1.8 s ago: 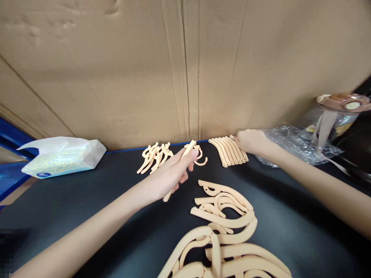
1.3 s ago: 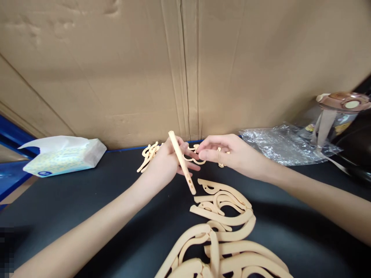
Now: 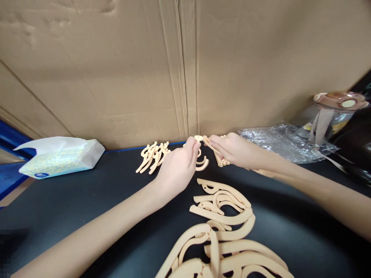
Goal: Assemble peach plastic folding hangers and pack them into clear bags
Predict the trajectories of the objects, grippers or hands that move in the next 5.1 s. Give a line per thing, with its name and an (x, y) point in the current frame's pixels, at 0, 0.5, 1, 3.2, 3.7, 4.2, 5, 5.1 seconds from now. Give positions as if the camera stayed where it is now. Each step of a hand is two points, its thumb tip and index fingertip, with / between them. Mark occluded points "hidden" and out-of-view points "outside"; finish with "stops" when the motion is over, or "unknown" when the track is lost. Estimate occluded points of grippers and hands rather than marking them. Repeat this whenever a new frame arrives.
peach folding hanger: (217, 151) (220, 147) (195, 149) (237, 148) hidden hidden hidden hidden
peach folding hanger: (195, 239) (195, 239) (195, 239) hidden (203, 202) (209, 148) (226, 151) (226, 153)
left hand: (198, 145)/(196, 157) (192, 131)/(192, 144) (198, 142)/(197, 157) unknown
right hand: (211, 146)/(216, 153) (228, 115)/(226, 117) (209, 146)/(211, 149) (246, 148)/(234, 144) (201, 182)/(195, 177) (211, 135)/(220, 138) (212, 140)/(207, 140) (212, 141)/(207, 141)

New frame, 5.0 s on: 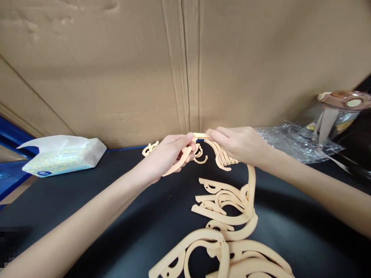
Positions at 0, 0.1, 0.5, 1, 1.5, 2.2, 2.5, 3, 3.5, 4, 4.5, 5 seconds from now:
peach folding hanger: (229, 151) (229, 152) (257, 145) (234, 145) (192, 131) (187, 138) (198, 151) (214, 127) (244, 146) (198, 132) (205, 145) (232, 139)
peach hanger hook: hidden hidden hidden hidden hidden hidden hidden (199, 154) (193, 149) hidden hidden hidden
peach hanger arm piece: hidden hidden hidden hidden hidden (225, 136) (222, 143) hidden hidden hidden hidden hidden
small peach hanger end piece: hidden hidden (194, 139) (160, 150) hidden hidden hidden hidden hidden hidden hidden hidden
left hand: (197, 135)/(194, 152) (196, 135)/(194, 153) (194, 137)/(186, 150) (168, 130)/(165, 136) (194, 147)/(194, 144) (192, 137)/(183, 150) (190, 137)/(190, 145) (200, 141)/(195, 155) (194, 144)/(186, 141) (195, 138)/(191, 146) (200, 144)/(198, 158) (194, 137)/(190, 152)
right hand: (215, 139)/(210, 139) (215, 140)/(210, 140) (220, 129)/(220, 138) (230, 116)/(230, 116) (215, 134)/(217, 121) (224, 133)/(223, 135) (211, 135)/(212, 142) (221, 126)/(217, 128) (226, 119)/(224, 117) (222, 134)/(215, 138) (208, 146)/(207, 152) (217, 121)/(219, 136)

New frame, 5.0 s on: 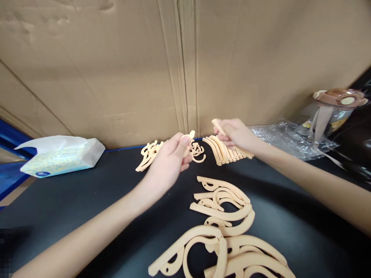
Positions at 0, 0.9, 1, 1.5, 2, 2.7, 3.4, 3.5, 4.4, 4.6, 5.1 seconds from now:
peach folding hanger: (224, 192) (227, 191) (227, 182) (232, 160) (243, 141) (191, 131) (187, 145) (183, 151) (213, 132) (212, 121) (235, 152)
peach hanger arm piece: hidden hidden hidden hidden hidden hidden (211, 141) (221, 130) hidden hidden hidden
small peach hanger end piece: (189, 139) (146, 161) hidden hidden hidden hidden hidden hidden hidden hidden hidden
left hand: (191, 136)/(187, 150) (208, 182)/(206, 182) (210, 171)/(209, 171) (197, 128)/(197, 146) (173, 141)/(166, 139) (185, 142)/(189, 144) (191, 166)/(199, 154) (193, 167)/(198, 157) (200, 133)/(196, 146) (198, 130)/(188, 149) (195, 136)/(187, 140)
right hand: (215, 120)/(217, 135) (235, 156)/(226, 157) (224, 163)/(220, 161) (212, 137)/(210, 139) (223, 118)/(221, 119) (213, 141)/(213, 125) (212, 134)/(209, 143) (218, 125)/(214, 135) (212, 133)/(211, 139) (218, 123)/(214, 121) (228, 115)/(226, 114)

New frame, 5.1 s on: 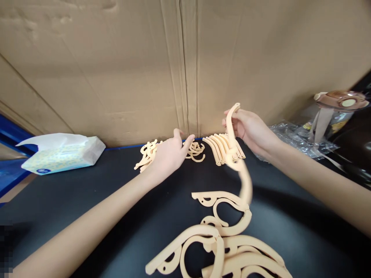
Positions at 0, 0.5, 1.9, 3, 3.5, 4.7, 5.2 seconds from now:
peach folding hanger: (235, 152) (198, 143) (232, 145) hidden hidden hidden hidden
peach folding hanger: (228, 210) (228, 210) (220, 181) (247, 169) (244, 148) (202, 172) (200, 173)
peach hanger arm piece: hidden hidden hidden hidden hidden (232, 152) (237, 143)
left hand: (195, 136)/(187, 140) (195, 139)/(196, 147) (207, 168)/(204, 172) (194, 155)/(193, 166) (199, 161)/(199, 156) (210, 180)/(211, 177) (218, 152)/(204, 164)
right hand: (229, 115)/(227, 114) (212, 142)/(213, 144) (242, 150)/(233, 153) (202, 146)/(207, 156) (217, 125)/(214, 127) (223, 142)/(224, 154) (231, 133)/(233, 134)

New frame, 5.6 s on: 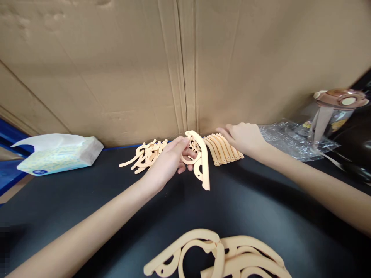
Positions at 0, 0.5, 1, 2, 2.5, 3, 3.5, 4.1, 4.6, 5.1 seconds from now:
peach folding hanger: (200, 158) (205, 141) (255, 153) (203, 150) (227, 135) (215, 153) (216, 153) hidden hidden hidden
peach folding hanger: (192, 246) (192, 246) (192, 246) (192, 246) (192, 246) (192, 246) (202, 234) (208, 183) (241, 170) (249, 151)
peach hanger hook: hidden hidden (200, 135) hidden hidden (184, 151) (184, 151) hidden hidden hidden
left hand: (191, 139)/(190, 150) (191, 136)/(189, 152) (197, 139)/(195, 149) (202, 139)/(196, 154) (187, 151)/(182, 158) (168, 166)/(161, 166) (180, 220)/(173, 219) (203, 139)/(199, 155) (196, 137)/(194, 153) (186, 150)/(184, 145)
right hand: (219, 132)/(228, 139) (215, 132)/(205, 132) (223, 126)/(222, 138) (214, 145)/(212, 142) (224, 121)/(217, 132) (217, 151)/(212, 154) (221, 154)/(215, 156) (203, 148)/(199, 141) (206, 138)/(212, 148) (219, 120)/(217, 124)

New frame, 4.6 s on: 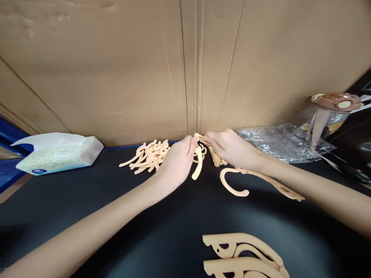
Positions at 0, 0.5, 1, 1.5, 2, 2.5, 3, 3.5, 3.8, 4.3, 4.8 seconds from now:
peach folding hanger: (241, 170) (248, 152) (194, 144) (191, 162) (215, 169) (220, 166) (215, 166) (217, 166) (217, 157) (222, 145) (234, 169)
peach hanger arm piece: hidden hidden hidden hidden (239, 133) (238, 146) (236, 148) (236, 149) hidden hidden hidden
left hand: (197, 138)/(194, 154) (187, 150)/(184, 145) (192, 150)/(193, 153) (202, 173)/(208, 158) (208, 176)/(214, 169) (206, 165)/(216, 164) (206, 168)/(213, 164) (204, 165)/(214, 165) (220, 162)/(215, 156) (195, 132)/(194, 147) (194, 134)/(187, 152)
right hand: (206, 138)/(212, 149) (219, 121)/(217, 125) (224, 146)/(223, 130) (221, 155)/(211, 151) (236, 127)/(234, 129) (234, 138)/(234, 141) (234, 142)/(232, 139) (237, 147)/(236, 151) (230, 142)/(230, 147) (214, 138)/(211, 135) (215, 141)/(211, 136)

